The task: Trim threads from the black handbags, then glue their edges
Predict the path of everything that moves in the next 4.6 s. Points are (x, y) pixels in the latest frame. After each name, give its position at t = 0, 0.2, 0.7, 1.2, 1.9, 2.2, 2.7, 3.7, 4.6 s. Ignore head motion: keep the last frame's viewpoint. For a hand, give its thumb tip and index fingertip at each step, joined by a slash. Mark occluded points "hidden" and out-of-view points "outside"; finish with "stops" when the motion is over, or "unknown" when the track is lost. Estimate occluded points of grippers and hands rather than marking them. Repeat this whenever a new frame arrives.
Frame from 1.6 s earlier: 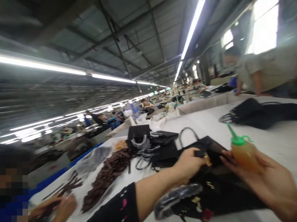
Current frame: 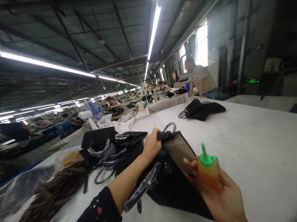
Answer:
black handbag with plastic-wrapped handles: (173, 176) (177, 179) (186, 211) (186, 220) (181, 221) (181, 221) outside outside outside
amber glue bottle with green nozzle: (208, 173) (214, 198) (249, 210) (246, 189) (236, 177) (237, 177) (241, 182) (235, 181) (241, 192)
left hand: (159, 138)/(162, 135) (174, 140)/(177, 139) (198, 184)/(189, 170) (196, 177)/(192, 175) stops
right hand: (211, 161)/(202, 160) (218, 185)/(204, 178) (257, 205)/(246, 199) (242, 186)/(245, 181) (234, 176)/(230, 174) (234, 176)/(232, 173) (236, 179)/(233, 175) (234, 181)/(229, 176) (237, 189)/(236, 189)

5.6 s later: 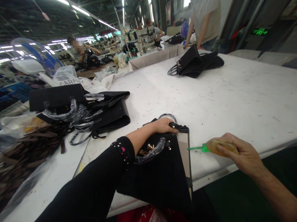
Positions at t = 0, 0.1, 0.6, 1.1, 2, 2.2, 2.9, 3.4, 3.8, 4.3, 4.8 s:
black handbag with plastic-wrapped handles: (159, 168) (159, 168) (159, 167) (160, 169) (159, 168) (159, 168) (158, 167) (158, 166) (158, 166) (153, 149) (157, 137)
amber glue bottle with green nozzle: (219, 147) (220, 151) (219, 143) (221, 157) (223, 161) (224, 169) (226, 177) (226, 180) (228, 178) (213, 153) (214, 146)
left hand: (179, 134)/(173, 132) (179, 134)/(173, 133) (179, 134)/(173, 132) (179, 134)/(173, 132) (179, 134)/(173, 132) (179, 134)/(173, 132) (179, 134)/(173, 132) (179, 134)/(173, 131) (176, 131)/(171, 130) (173, 121)/(166, 120) (180, 124)/(181, 122)
right hand: (218, 147)/(215, 145) (218, 149)/(214, 147) (217, 142)/(215, 140) (218, 153)/(214, 151) (223, 161)/(217, 156) (222, 167)/(217, 161) (225, 177)/(219, 171) (226, 179)/(221, 174) (226, 179)/(219, 175) (216, 155)/(210, 148) (213, 146)/(211, 140)

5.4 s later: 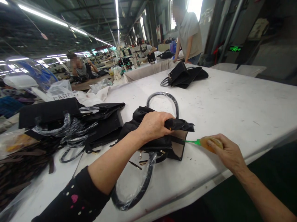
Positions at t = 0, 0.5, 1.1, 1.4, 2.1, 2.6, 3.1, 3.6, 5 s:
black handbag with plastic-wrapped handles: (155, 142) (154, 142) (153, 142) (153, 142) (153, 143) (153, 143) (153, 144) (152, 146) (152, 159)
amber glue bottle with green nozzle: (210, 144) (209, 140) (208, 143) (209, 147) (208, 147) (209, 152) (209, 150) (208, 149) (209, 156)
left hand: (172, 127)/(173, 125) (172, 126)/(173, 123) (172, 127)/(173, 123) (171, 127)/(173, 123) (170, 128)/(172, 124) (171, 129)/(173, 125) (170, 130)/(172, 126) (168, 133)/(171, 129) (163, 149)/(168, 140)
right hand: (208, 140)/(207, 140) (207, 137)/(207, 137) (205, 139)/(205, 139) (207, 143)/(204, 143) (206, 146)/(203, 143) (206, 150)/(203, 146) (208, 151)/(204, 147) (208, 150)/(205, 146) (208, 159)/(203, 153)

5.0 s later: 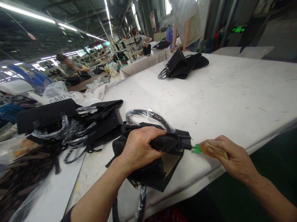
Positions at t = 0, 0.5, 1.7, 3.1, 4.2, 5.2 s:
black handbag with plastic-wrapped handles: (151, 156) (150, 158) (153, 163) (155, 164) stops
amber glue bottle with green nozzle: (211, 149) (210, 146) (211, 155) (216, 156) (211, 154) (214, 157)
left hand: (162, 145)/(166, 135) (164, 146)/(167, 137) (165, 153)/(167, 144) (165, 156)/(167, 148) stops
right hand: (210, 151)/(205, 146) (209, 147)/(204, 141) (209, 156)/(205, 152) (212, 151)/(211, 152) (209, 150)/(207, 151) (211, 150)/(208, 153)

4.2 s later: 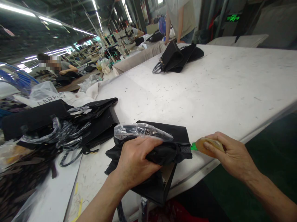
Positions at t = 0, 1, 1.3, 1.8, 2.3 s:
amber glue bottle with green nozzle: (208, 147) (211, 149) (212, 150) (211, 149) (214, 153)
right hand: (206, 142)/(204, 144) (208, 143)/(205, 146) (208, 145)/(205, 146) (208, 144)/(206, 145) (211, 151)/(210, 150)

